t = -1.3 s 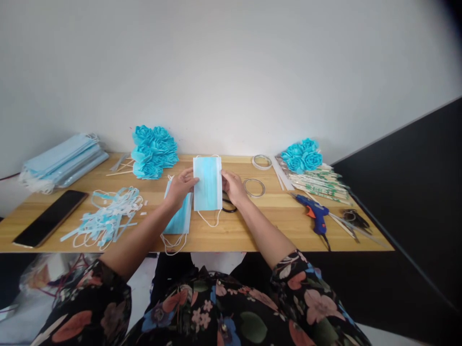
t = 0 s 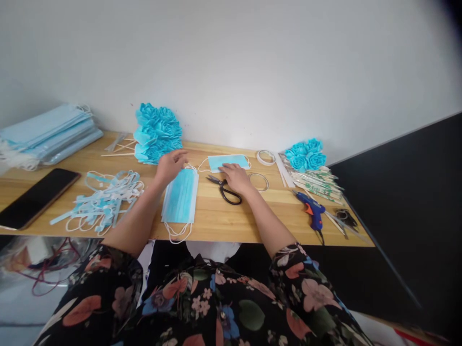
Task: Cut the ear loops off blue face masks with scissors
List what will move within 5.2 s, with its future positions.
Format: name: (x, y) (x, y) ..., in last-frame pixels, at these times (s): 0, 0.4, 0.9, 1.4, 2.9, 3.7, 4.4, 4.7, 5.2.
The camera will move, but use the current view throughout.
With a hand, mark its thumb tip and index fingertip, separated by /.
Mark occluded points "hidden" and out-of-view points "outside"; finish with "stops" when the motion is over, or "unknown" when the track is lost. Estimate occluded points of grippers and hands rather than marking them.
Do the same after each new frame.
blue face mask: (180, 195) (180, 195) (180, 195) (191, 183) (197, 178) (190, 172) (194, 174) stops
black scissors: (226, 189) (226, 189) (226, 189) (226, 189) (226, 189) (238, 178) (229, 176) (230, 180) (230, 181)
left hand: (184, 158)/(187, 153) (183, 161)/(186, 157) (183, 160)/(187, 156) (190, 150)/(192, 145) (212, 177)/(207, 176) (202, 164)/(199, 168) (207, 170)/(202, 172) (209, 175)/(205, 175) (209, 175)/(205, 176)
right hand: (228, 173)/(219, 168) (218, 176)/(213, 176) (194, 174)/(196, 174) (209, 151)/(212, 155) (217, 163)/(217, 175) (239, 186)/(237, 171) (221, 180)/(214, 175) (224, 184)/(215, 177) (223, 184)/(215, 179)

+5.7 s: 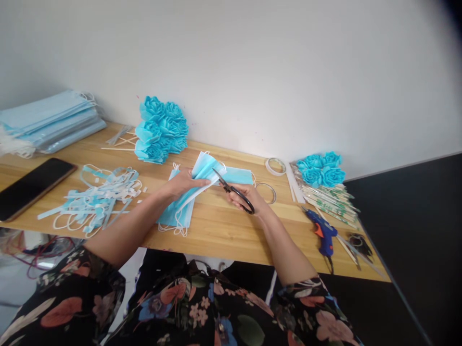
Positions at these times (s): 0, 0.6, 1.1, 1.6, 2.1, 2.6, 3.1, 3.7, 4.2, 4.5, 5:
blue face mask: (199, 182) (199, 181) (199, 179) (195, 175) (199, 177) (202, 190) (205, 191) (205, 197) (206, 201) (206, 197) (204, 195)
black scissors: (234, 192) (234, 192) (234, 192) (224, 201) (236, 202) stops
left hand: (212, 183)/(207, 182) (212, 182)/(207, 183) (213, 181)/(203, 185) (207, 169)/(201, 170) (206, 166)/(204, 167) (202, 167)/(201, 154) (189, 154)/(184, 145) (208, 172)/(204, 172) (211, 174)/(205, 177) (205, 168)/(203, 172) (199, 160)/(195, 166)
right hand: (226, 193)/(218, 186) (226, 193)/(218, 187) (226, 195)/(219, 184) (227, 196)/(223, 195) (207, 175)/(206, 177) (208, 180)/(206, 184) stops

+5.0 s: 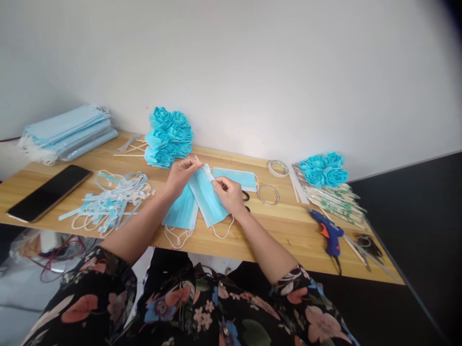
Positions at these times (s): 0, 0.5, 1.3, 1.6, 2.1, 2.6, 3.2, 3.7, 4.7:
blue face mask: (209, 196) (207, 195) (207, 197) (208, 195) (239, 167) (236, 179) stops
blue face mask: (182, 204) (182, 204) (182, 204) (182, 204) (182, 204) (182, 204) (182, 204) (183, 204) (215, 184)
thin white nose wire: (201, 165) (119, 112) hidden hidden hidden hidden hidden hidden hidden
left hand: (204, 163)/(200, 169) (115, 101)/(114, 101) (128, 137)/(125, 137) (120, 126)/(118, 126) (148, 176)/(152, 172) (167, 202)/(170, 202) (172, 209)/(176, 208) (172, 209)/(176, 209) unknown
right hand: (213, 182)/(212, 186) (214, 181)/(211, 185) (213, 184)/(210, 188) (214, 182)/(211, 186) (246, 156)/(241, 160) (232, 162)/(230, 159) (200, 192)/(202, 194) (193, 192)/(202, 194) (219, 175)/(224, 155)

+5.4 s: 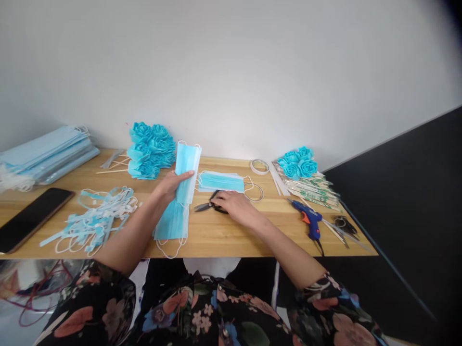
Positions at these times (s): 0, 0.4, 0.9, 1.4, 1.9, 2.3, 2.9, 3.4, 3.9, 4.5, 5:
blue face mask: (186, 173) (185, 172) (196, 181) (196, 184) (187, 174) (188, 176) (190, 178) (190, 179) (189, 179) (189, 179) (186, 174)
black scissors: (213, 204) (223, 191) (221, 169) (221, 176) (225, 176) (221, 186) stops
left hand: (196, 174)/(191, 174) (195, 172)/(193, 177) (205, 185)/(201, 186) (208, 187)/(208, 185) (199, 175)/(191, 181) (199, 176)/(190, 182) (202, 180)/(196, 184) (201, 181)/(196, 183) (201, 181)/(194, 184) (201, 180)/(193, 185) (196, 175)/(187, 182)
right hand: (220, 204)/(210, 202) (226, 199)/(221, 180) (210, 172)/(214, 163) (208, 179)/(213, 167) (216, 177)/(217, 169) (211, 188)/(207, 183) (211, 188)/(206, 185) (211, 188)/(206, 186) (212, 188)/(206, 186) (211, 189)/(206, 186) (211, 190)/(208, 180)

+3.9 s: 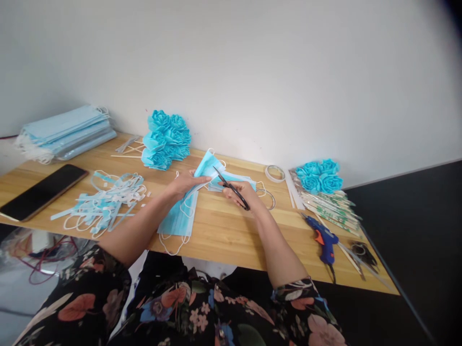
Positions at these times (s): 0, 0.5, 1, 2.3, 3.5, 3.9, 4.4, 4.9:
blue face mask: (201, 176) (202, 176) (199, 170) (208, 192) (216, 199) (217, 199) stops
black scissors: (231, 188) (231, 188) (231, 188) (200, 193) stops
right hand: (224, 189)/(217, 185) (222, 190)/(217, 186) (222, 191)/(219, 180) (213, 188)/(215, 195) (215, 187)/(217, 193) stops

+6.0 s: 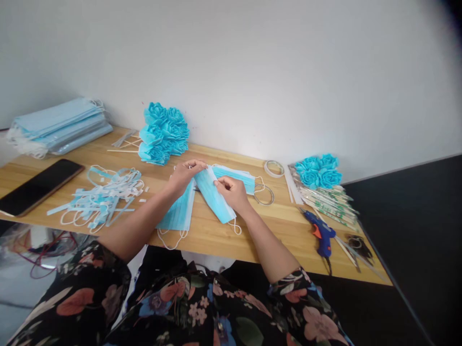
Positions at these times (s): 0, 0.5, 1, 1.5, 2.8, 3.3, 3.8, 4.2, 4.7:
blue face mask: (215, 195) (217, 194) (217, 195) (216, 196) (217, 193) (220, 188) (251, 169) (237, 182) (235, 184)
left hand: (208, 165)/(205, 169) (207, 166)/(201, 170) (199, 157)/(199, 154) (196, 161)/(195, 167) (119, 135)/(118, 137) (151, 160)/(155, 156) (182, 193)/(184, 191) (170, 193)/(173, 189) (188, 202)/(191, 200)
right hand: (215, 183)/(216, 189) (216, 181)/(217, 187) (218, 181)/(219, 188) (218, 182)/(218, 187) (219, 181)/(220, 187) (227, 173)/(226, 181) (256, 161)/(251, 160) (249, 167)/(245, 154) (234, 183)/(235, 185)

